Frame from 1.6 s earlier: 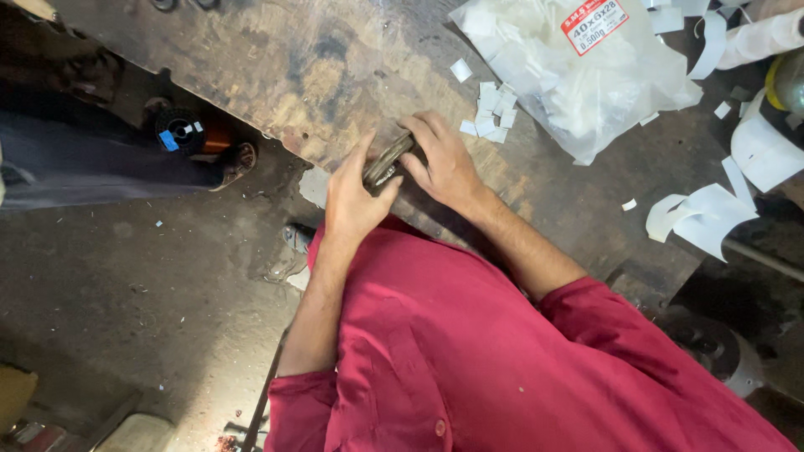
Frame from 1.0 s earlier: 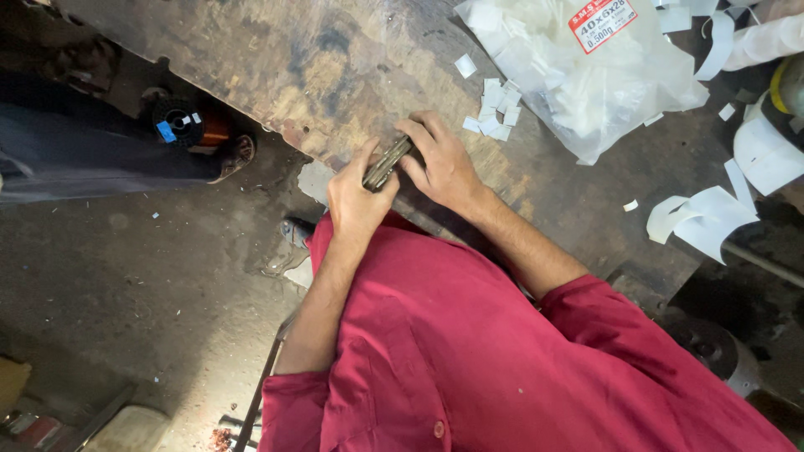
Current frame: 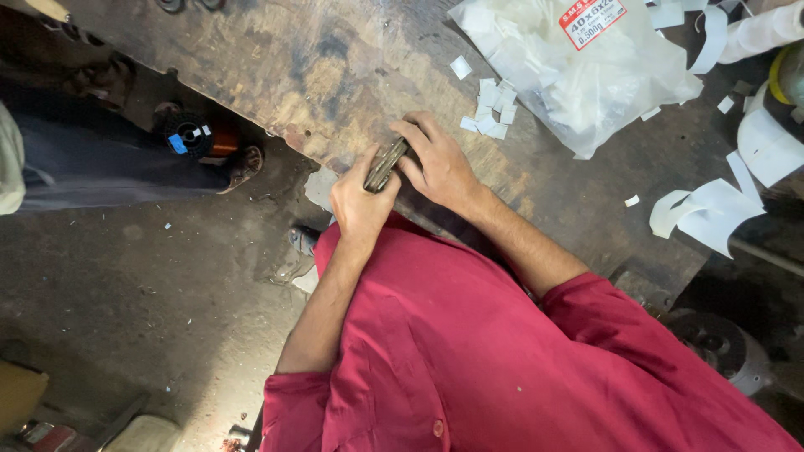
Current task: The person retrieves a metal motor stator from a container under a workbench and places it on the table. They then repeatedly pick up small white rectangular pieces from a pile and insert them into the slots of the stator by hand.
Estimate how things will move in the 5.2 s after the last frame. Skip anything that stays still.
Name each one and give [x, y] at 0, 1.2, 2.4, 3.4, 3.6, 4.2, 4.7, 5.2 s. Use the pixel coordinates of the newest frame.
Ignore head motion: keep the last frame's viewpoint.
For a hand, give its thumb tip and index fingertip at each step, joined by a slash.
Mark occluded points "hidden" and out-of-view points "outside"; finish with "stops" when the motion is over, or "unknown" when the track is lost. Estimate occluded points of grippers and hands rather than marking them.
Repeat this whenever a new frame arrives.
metal motor stator: [386, 164] [385, 147] [378, 149] [382, 146] [380, 145] [378, 145] [377, 141] [371, 143]
small white rectangular piece: [469, 124] [469, 124] [445, 81] [456, 74] stops
small white rectangular piece: hidden hidden hidden hidden [489, 104] [429, 140] [391, 165] [391, 164]
left hand: [391, 173]/[375, 143] [382, 151]/[380, 123] [372, 149]/[374, 123] [377, 148]/[377, 122] [375, 146]/[376, 122] [372, 136]/[374, 116] [375, 140]/[375, 119] [360, 133]/[367, 116]
right hand: [401, 161]/[395, 125] [481, 130]/[487, 111] [454, 89]/[446, 74] [490, 117]/[493, 96] [488, 116]/[493, 96] [435, 152]/[432, 141] [400, 169]/[399, 165] [400, 166]/[405, 166]

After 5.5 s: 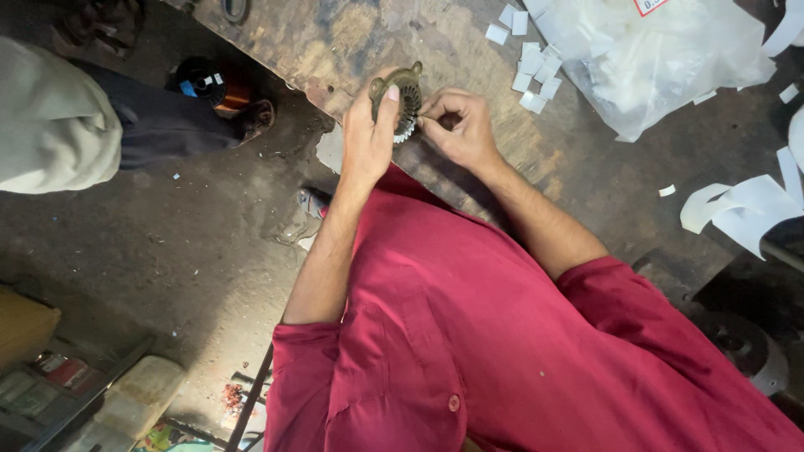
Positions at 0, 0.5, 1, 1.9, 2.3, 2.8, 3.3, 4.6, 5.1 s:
metal motor stator: [400, 103] [401, 104] [404, 105] [429, 128] [428, 126] [429, 121] [430, 110] [413, 107] [412, 108]
small white rectangular piece: hidden hidden hidden hidden hidden hidden hidden [542, 83] [429, 121]
left hand: [390, 89]/[398, 73] [393, 91]/[401, 73] [400, 95]/[403, 75] [427, 153]/[408, 92] [430, 135]/[415, 103] [431, 138]/[412, 95] [430, 123]/[428, 89] [406, 113]/[404, 84] [407, 113]/[404, 84]
right hand: [423, 121]/[430, 123] [427, 139]/[425, 128] [425, 127]/[433, 110] [449, 120]/[454, 89] [443, 121]/[451, 88] [442, 118]/[449, 82] [533, 85]/[538, 67] [548, 86]/[549, 76] [437, 131]/[439, 121]

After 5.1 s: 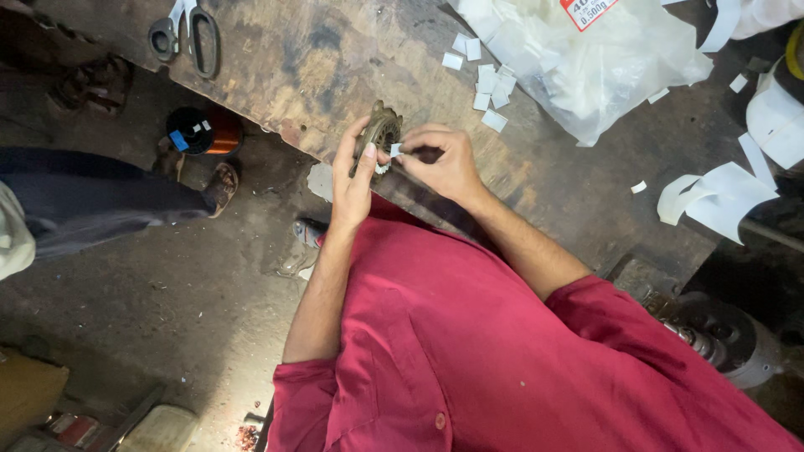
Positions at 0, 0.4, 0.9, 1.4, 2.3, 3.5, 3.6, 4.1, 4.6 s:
metal motor stator: [378, 139] [379, 140] [379, 139] [367, 151] [364, 144] [378, 148] [377, 148] [373, 145] [372, 157]
small white rectangular piece: [396, 149] [394, 152] [394, 155] [385, 162] [383, 162] hidden hidden hidden hidden
small white rectangular piece: hidden hidden hidden hidden hidden [482, 101] [482, 101] [480, 109] [388, 171]
left hand: [373, 145]/[369, 118] [376, 147]/[371, 120] [372, 150]/[367, 121] [356, 166]/[348, 135] [357, 156]/[348, 123] [382, 160]/[371, 127] [383, 160]/[371, 128] [370, 151]/[363, 123] [368, 166]/[363, 138]
right hand: [405, 158]/[405, 148] [402, 160]/[405, 156] [403, 157]/[405, 157] [394, 162]/[401, 164] [393, 167]/[389, 154] [512, 94]/[518, 85] [500, 103]/[513, 92] [484, 114]/[486, 105] [396, 178]/[395, 170]

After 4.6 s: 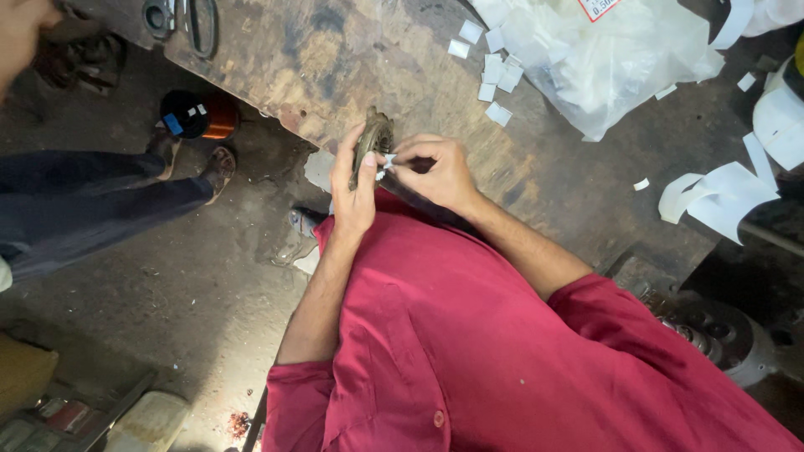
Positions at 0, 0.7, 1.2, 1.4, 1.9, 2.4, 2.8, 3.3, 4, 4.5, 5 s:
left hand: [369, 155]/[364, 125] [356, 155]/[351, 126] [358, 156]/[352, 126] [360, 156]/[354, 127] [367, 160]/[357, 127] [367, 159]/[362, 127] [369, 157]/[362, 127] [372, 138]/[367, 108] [366, 128]/[364, 103] [361, 130]/[360, 106] [369, 132]/[367, 107]
right hand: [397, 168]/[396, 160] [396, 163]/[400, 162] [394, 170]/[395, 160] [394, 167]/[392, 159] [392, 157]/[399, 135] [475, 104]/[476, 99] [488, 101]/[491, 88] [477, 113]/[476, 101] [469, 119]/[465, 111] [409, 162]/[407, 150] [394, 160]/[394, 159]

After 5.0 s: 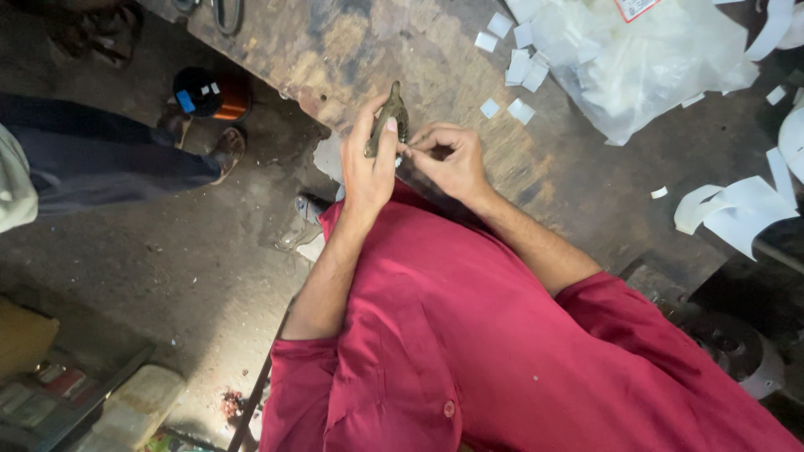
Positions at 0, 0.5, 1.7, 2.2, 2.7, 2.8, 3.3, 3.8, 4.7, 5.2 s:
small white rectangular piece: [490, 108] [490, 108] [490, 108] [487, 110] [487, 108] [486, 107] [418, 130] [406, 135] stops
left hand: [390, 122]/[390, 97] [376, 126]/[376, 101] [379, 132]/[377, 104] [398, 118]/[399, 91] [404, 107]/[400, 84] [402, 110]/[400, 83] [389, 110]/[388, 83] [390, 116]/[392, 86] [380, 111]/[383, 83] [382, 115]/[383, 85]
right hand: [413, 152]/[412, 152] [408, 152]/[416, 153] [408, 144]/[417, 116] [490, 115]/[492, 100] [489, 116]/[495, 98] [489, 115]/[494, 97] [424, 139]/[423, 127] [414, 145]/[413, 137] [410, 132]/[416, 138] [410, 147]/[409, 139]

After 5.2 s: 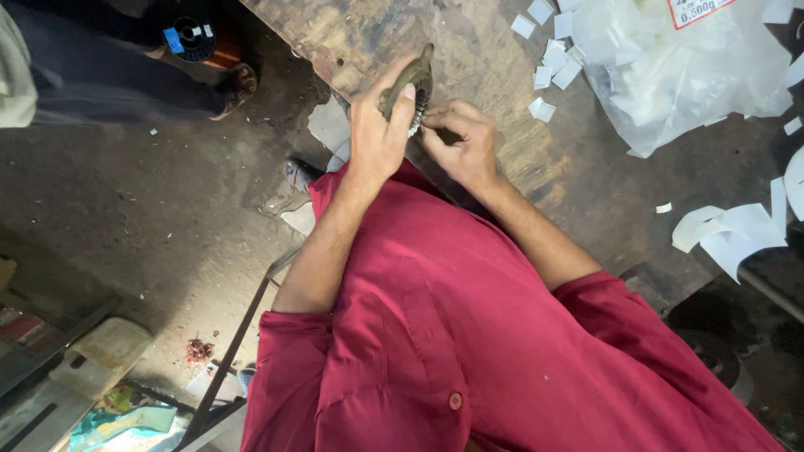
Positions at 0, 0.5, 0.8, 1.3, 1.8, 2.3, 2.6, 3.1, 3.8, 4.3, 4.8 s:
metal motor stator: [410, 90] [414, 91] [426, 91] [438, 90] [424, 86] [420, 85] [420, 83] [417, 82] [420, 83] [424, 82] [427, 85]
small white rectangular piece: hidden hidden hidden [542, 81] [513, 91] [427, 110] [425, 109] [427, 107] [427, 112] [429, 110] hidden
left hand: [407, 92]/[413, 59] [412, 95]/[419, 63] [428, 99]/[434, 62] [441, 93]/[448, 58] [424, 83]/[430, 51] [420, 87]/[427, 53] [420, 82]/[426, 52] [416, 76]/[423, 47] [418, 76]/[426, 48] [423, 80]/[431, 50] [427, 83]/[436, 52]
right hand: [427, 129]/[428, 121] [431, 117]/[445, 85] [473, 105]/[482, 86] [551, 87]/[544, 65] [525, 96]/[525, 83] [434, 123]/[434, 113] [437, 118]/[437, 115] [436, 110]/[443, 113] [434, 116]/[439, 113] [438, 121]/[441, 107] [436, 109]/[458, 74]

